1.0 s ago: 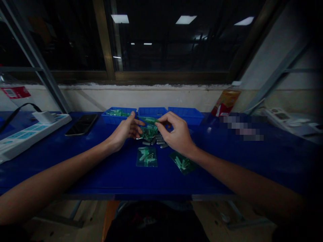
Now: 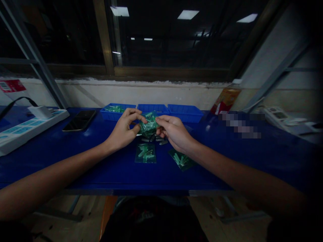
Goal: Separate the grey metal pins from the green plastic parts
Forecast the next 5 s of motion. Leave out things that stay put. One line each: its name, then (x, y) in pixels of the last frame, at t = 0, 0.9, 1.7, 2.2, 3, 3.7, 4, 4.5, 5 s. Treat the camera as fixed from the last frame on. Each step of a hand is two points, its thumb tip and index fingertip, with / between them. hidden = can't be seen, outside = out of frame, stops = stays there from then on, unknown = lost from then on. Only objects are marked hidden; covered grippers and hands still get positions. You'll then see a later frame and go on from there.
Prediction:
green plastic bag of pins: (148, 125) (150, 122) (149, 123) (151, 120) (146, 122) (151, 119) (145, 127) (151, 127) (149, 119)
left hand: (139, 124)/(146, 123) (140, 125)/(146, 124) (142, 125)/(146, 125) (145, 120)/(147, 127) (145, 122)/(141, 117) (147, 125)/(146, 126) (139, 112)/(143, 125) (145, 127)/(149, 128) (146, 117)/(147, 127)
right hand: (154, 118)/(155, 124) (155, 118)/(156, 122) (153, 122)/(153, 121) (154, 120)/(155, 119) (154, 121)/(151, 125) (153, 122)/(152, 124) (154, 125)/(147, 124) (156, 115)/(152, 128) (152, 121)/(153, 128)

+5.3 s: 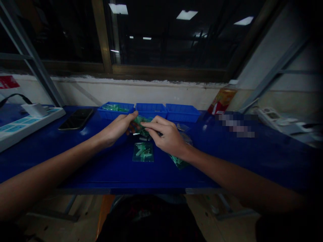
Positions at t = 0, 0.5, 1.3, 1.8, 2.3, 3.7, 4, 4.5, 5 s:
green plastic bag of pins: (141, 125) (149, 124) (139, 123) (109, 100) (107, 104) (111, 106) stops
green plastic bag of pins: hidden hidden (143, 128) (143, 128) (143, 128) (150, 119) (143, 120) (146, 127) (143, 120)
left hand: (138, 112)/(140, 126) (141, 124)/(147, 121) (140, 112)/(141, 122) (106, 97)/(107, 96) (102, 101)/(105, 100) (145, 122)/(144, 126) (138, 111)/(142, 123) (135, 124)/(149, 125) (132, 119)/(146, 119)
right hand: (148, 128)/(140, 125) (154, 114)/(150, 125) (154, 123)/(143, 120) (148, 130)/(142, 127) (147, 131)/(141, 128) (158, 112)/(157, 117) (152, 122)/(150, 125) (155, 115)/(150, 123) (151, 122)/(153, 123)

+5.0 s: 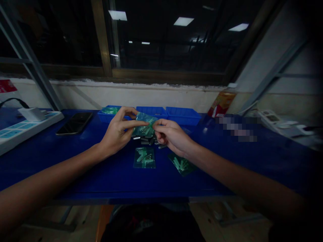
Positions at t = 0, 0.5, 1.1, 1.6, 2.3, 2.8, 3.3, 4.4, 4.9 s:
green plastic bag of pins: (144, 125) (146, 127) (148, 128) (148, 123) (148, 122) (149, 122) (144, 127) (148, 123) (143, 132)
left hand: (133, 123)/(148, 124) (136, 113)/(142, 127) (140, 125)/(140, 126) (139, 117)/(143, 131) (142, 123)/(139, 121) (142, 126)/(144, 127) (143, 123)/(143, 129) (138, 115)/(144, 129) (145, 127)/(143, 130)
right hand: (152, 127)/(154, 128) (155, 125)/(157, 126) (155, 119)/(154, 129) (156, 124)/(156, 124) (159, 116)/(153, 130) (156, 123)/(158, 122) (156, 129)/(151, 131) (156, 127)/(156, 129) (154, 136)/(153, 141)

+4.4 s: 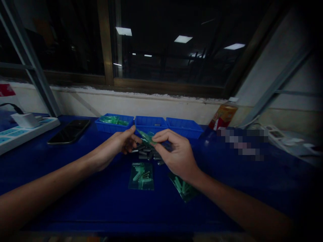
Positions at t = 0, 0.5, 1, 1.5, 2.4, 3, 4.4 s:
green plastic bag of pins: (146, 138) (141, 148) (148, 141) (147, 137) (148, 139) (142, 140) (142, 134)
left hand: (136, 127)/(142, 142) (143, 141)/(141, 144) (138, 142)/(142, 140) (140, 135)/(141, 140) (136, 142)/(141, 143) (139, 131)/(139, 143) (138, 136)/(136, 139)
right hand: (155, 142)/(155, 145) (153, 153)/(151, 159) (160, 127)/(150, 146) (153, 140)/(152, 136) (152, 136)/(152, 140) (150, 147)/(142, 145) (149, 140)/(149, 146)

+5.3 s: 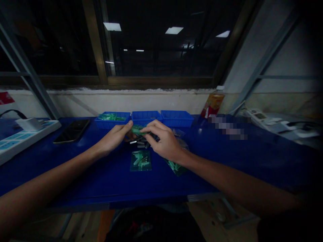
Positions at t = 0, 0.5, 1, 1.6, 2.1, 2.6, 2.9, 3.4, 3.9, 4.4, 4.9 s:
green plastic bag of pins: (137, 130) (144, 133) (144, 127) (137, 126) (145, 132) (141, 129) (139, 124) (142, 132) (139, 130) (143, 131) (143, 125)
left hand: (134, 122)/(138, 135) (139, 137)/(144, 134) (143, 136)/(145, 134) (136, 129)/(135, 129) (137, 138)/(144, 130) (134, 123)/(136, 133) (136, 126)/(134, 128) (130, 129)/(139, 129) (134, 121)/(139, 134) (136, 134)/(143, 129) (140, 133)/(143, 132)
right hand: (147, 134)/(142, 134) (146, 126)/(145, 138) (150, 126)/(147, 132) (147, 133)/(139, 130) (147, 126)/(148, 134) (150, 133)/(138, 128) (149, 134)/(138, 131) (148, 131)/(147, 132) (150, 132)/(141, 129) (147, 123)/(144, 134) (147, 130)/(149, 134)

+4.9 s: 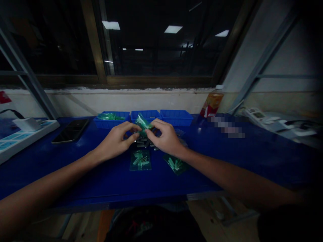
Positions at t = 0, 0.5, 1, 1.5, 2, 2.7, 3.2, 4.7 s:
green plastic bag of pins: (143, 124) (137, 130) (145, 132) (145, 131) (137, 134) (141, 131) stops
left hand: (139, 133)/(143, 131) (132, 125)/(135, 132) (137, 137)/(146, 129) (141, 136)/(144, 133) (134, 123)/(139, 134) (134, 132)/(143, 129) (136, 125)/(140, 137) (134, 125)/(135, 132)
right hand: (147, 130)/(148, 134) (148, 133)/(139, 132) (146, 123)/(144, 133) (144, 131)/(146, 138) (149, 138)/(133, 131) (149, 120)/(145, 132) (147, 129)/(140, 130) (147, 136)/(137, 127)

